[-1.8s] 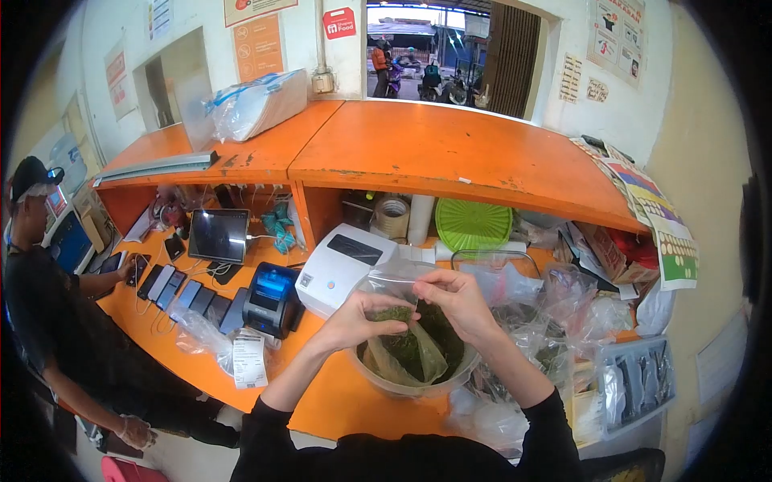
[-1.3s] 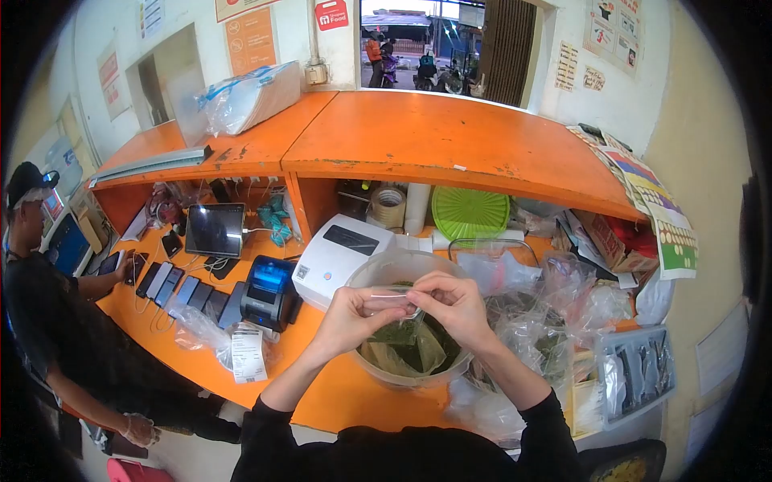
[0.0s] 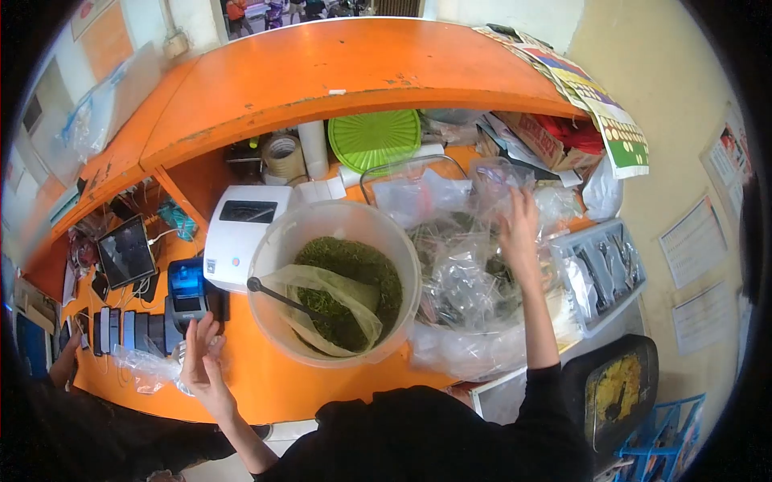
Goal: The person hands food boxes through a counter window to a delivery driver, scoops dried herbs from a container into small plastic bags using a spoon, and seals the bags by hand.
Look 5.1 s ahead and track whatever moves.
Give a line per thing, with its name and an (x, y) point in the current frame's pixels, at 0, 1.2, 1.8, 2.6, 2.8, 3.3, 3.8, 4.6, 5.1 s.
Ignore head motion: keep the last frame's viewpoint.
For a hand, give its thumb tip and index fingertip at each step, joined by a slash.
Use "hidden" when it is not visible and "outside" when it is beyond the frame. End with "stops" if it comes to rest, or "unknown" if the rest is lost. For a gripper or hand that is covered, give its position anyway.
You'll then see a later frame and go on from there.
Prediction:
black long-handled spoon: (287, 301) (287, 301) (287, 301) (287, 301) (287, 301) (287, 301) (287, 301) (315, 287) (359, 328)
small clear zip bag: hidden (298, 243) (264, 336) (284, 321) (283, 343) (284, 342) (257, 361) (210, 395) (226, 374)
left hand: (206, 352)/(192, 317) (314, 326)/(314, 308) (290, 338)/(281, 340) (310, 359)/(293, 343) (270, 362)/(203, 304) (286, 363)/(225, 323) (289, 375)/(241, 340) (197, 429)/(181, 363) (217, 414)/(194, 337)
right hand: (506, 213)/(513, 189) (329, 287)/(318, 199) (311, 338)/(303, 325) (308, 333)/(287, 315) (321, 349)/(301, 341) (322, 354)/(301, 325) (285, 339)/(273, 325) (302, 296)/(299, 277) (398, 337)/(363, 329)

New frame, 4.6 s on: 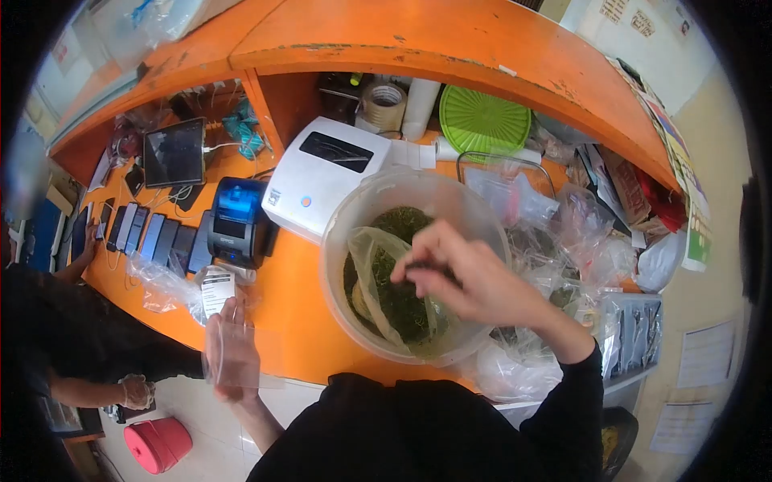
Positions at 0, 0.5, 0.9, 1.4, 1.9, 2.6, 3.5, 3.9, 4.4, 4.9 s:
black long-handled spoon: (417, 275) (434, 323) (444, 316) (476, 315) (475, 320) (476, 316) (492, 271) (486, 249) (491, 255) (533, 231)
small clear zip bag: (241, 354) (271, 339) (265, 345) (265, 349) (261, 360) (258, 366) (320, 304) (385, 270) (381, 234) (383, 233)
left hand: (217, 394)/(212, 306) (249, 386)/(239, 283) (237, 396)/(229, 298) (241, 400)/(228, 301) (238, 408)/(225, 313) (242, 414)/(228, 320) (343, 329)/(329, 268) (399, 293)/(409, 232) (408, 259)/(413, 203) (397, 280)/(409, 176)
right hand: (412, 287)/(413, 263) (480, 354)/(453, 337) (478, 341)/(454, 320) (516, 281)/(503, 297) (530, 296)/(513, 304) (529, 306)/(513, 311) (558, 261)/(540, 264) (545, 237)/(525, 238) (537, 260)/(519, 255) (581, 199)/(551, 205)

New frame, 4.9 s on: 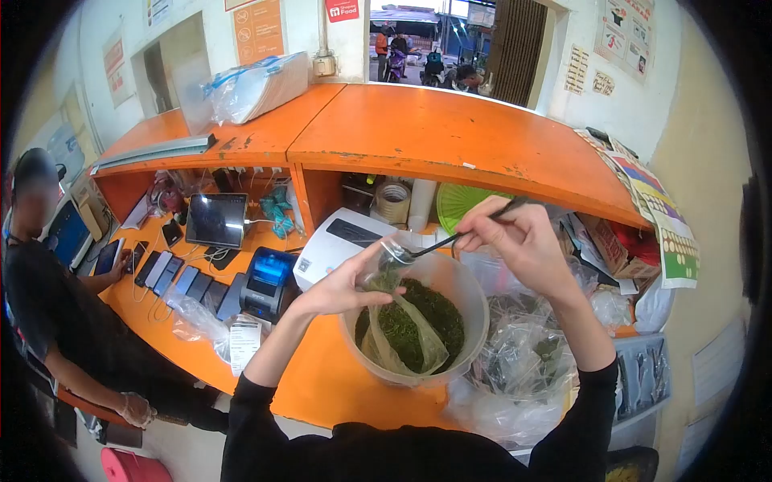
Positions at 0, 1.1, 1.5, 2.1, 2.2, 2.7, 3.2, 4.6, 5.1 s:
black long-handled spoon: (451, 240) (368, 302) stops
small clear zip bag: (384, 270) (363, 265) (387, 268) (401, 288) (402, 292) (407, 311) (448, 315) hidden hidden
left hand: (392, 300)/(400, 237) (368, 294)/(380, 275) (400, 284)/(406, 261) (400, 277)/(406, 268) (402, 280)/(409, 271) (402, 295)/(407, 293) (432, 304)/(435, 301) (306, 335)/(292, 306) (410, 350)/(415, 331)
right hand: (476, 221)/(464, 229) (420, 291)/(420, 278) (413, 259)/(409, 256) (423, 282)/(418, 275) (425, 282)/(420, 275) (418, 296)/(417, 288) (475, 300)/(470, 299) (494, 279)/(495, 276) (492, 279)/(484, 270)

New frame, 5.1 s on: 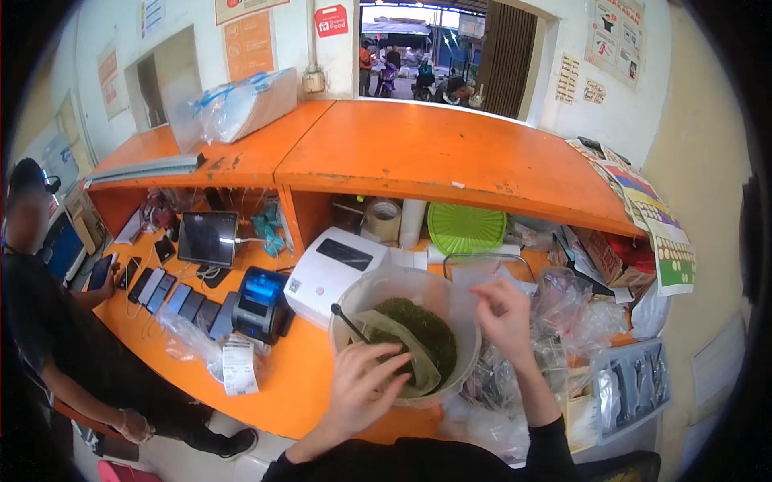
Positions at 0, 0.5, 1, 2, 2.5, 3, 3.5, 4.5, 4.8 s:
black long-handled spoon: (358, 333) (358, 333) (358, 333) (358, 333) (358, 333) (349, 323) (406, 338) (412, 356) (414, 356)
small clear zip bag: (472, 289) (385, 357) (389, 356) (382, 383) (356, 385) (264, 388) (274, 377) (281, 370) (280, 373)
left hand: (399, 375)/(403, 356) (390, 375)/(385, 371) (401, 379)/(395, 375) (347, 380)/(298, 334) (370, 405)/(358, 367) (269, 413)/(248, 359) (270, 400)/(257, 350) (285, 395)/(265, 349) (286, 395)/(265, 351)
right hand: (483, 300)/(474, 292) (401, 378)/(407, 348) (409, 376)/(405, 368) (390, 396)/(389, 377) (356, 392)/(360, 375) (357, 320)/(361, 311) (409, 345)/(403, 333) (443, 381)/(420, 366) (442, 375)/(420, 361)

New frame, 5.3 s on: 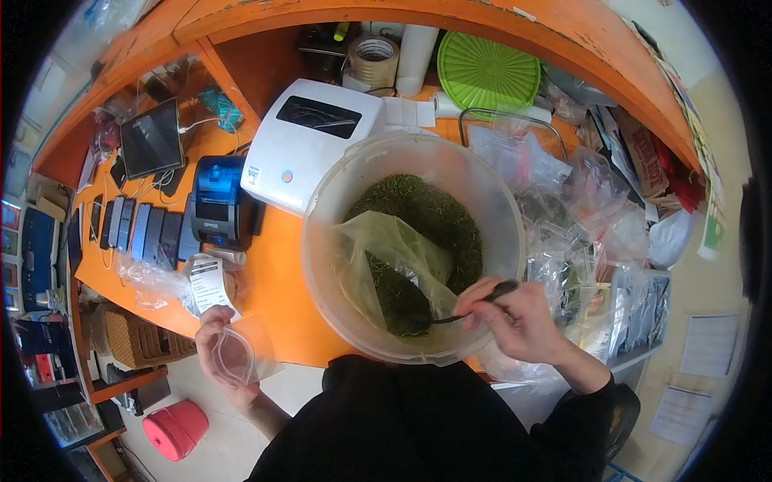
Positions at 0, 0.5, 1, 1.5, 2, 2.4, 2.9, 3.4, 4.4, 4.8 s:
black long-handled spoon: (461, 315) (493, 303) (482, 313) (483, 299) (482, 295) (492, 308) (480, 324) (484, 313) (502, 381) (510, 413)
small clear zip bag: (242, 353) (245, 366) (239, 388) (282, 363) (367, 320) (355, 304) (332, 312) (318, 308) (340, 296) (328, 281)
left hand: (258, 387)/(212, 316) (251, 409)/(215, 329) (247, 430)/(214, 345) (284, 397)/(311, 310) (411, 327)/(412, 299) (390, 311)/(389, 280) (350, 339)/(365, 256) (352, 332)/(329, 237) (363, 308)/(385, 207) (352, 326)/(349, 230)
right hand: (479, 308)/(466, 304) (552, 276)/(530, 283) (539, 288)/(517, 293) (548, 280)/(527, 280) (543, 275)/(518, 276) (549, 286)/(527, 288) (540, 311)/(519, 313) (547, 304)/(528, 304) (558, 348)/(539, 360) (557, 341)/(520, 354)

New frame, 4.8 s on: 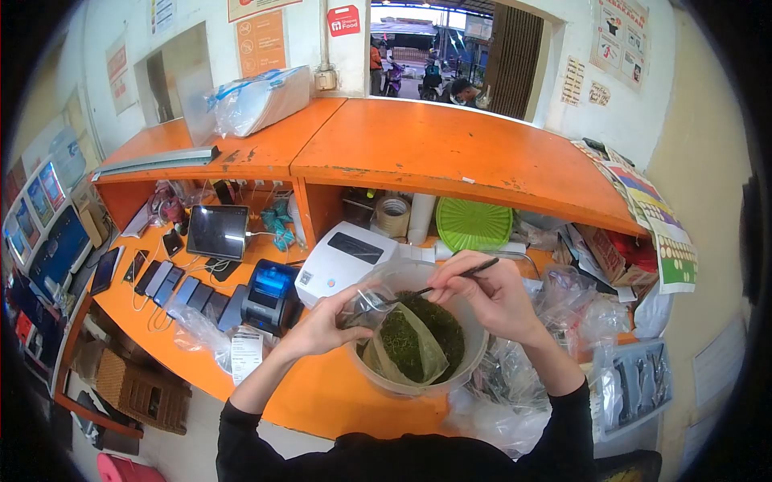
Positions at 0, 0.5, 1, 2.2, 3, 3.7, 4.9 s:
black long-handled spoon: (434, 287) (456, 305) hidden hidden hidden hidden hidden
small clear zip bag: (365, 308) (355, 305) (386, 292) (402, 319) (404, 329) (411, 327) (415, 341)
left hand: (374, 338)/(380, 284) (361, 330)/(370, 303) (399, 326)/(403, 300) (393, 310)/(397, 307) (401, 318)/(402, 315) (406, 323)/(409, 316) (416, 346)/(414, 334)
right hand: (452, 277)/(439, 281) (471, 285)/(462, 298) (407, 284)/(401, 279) (413, 314)/(410, 307) (413, 318)/(412, 312) (434, 325)/(431, 322) (441, 334)/(433, 327)

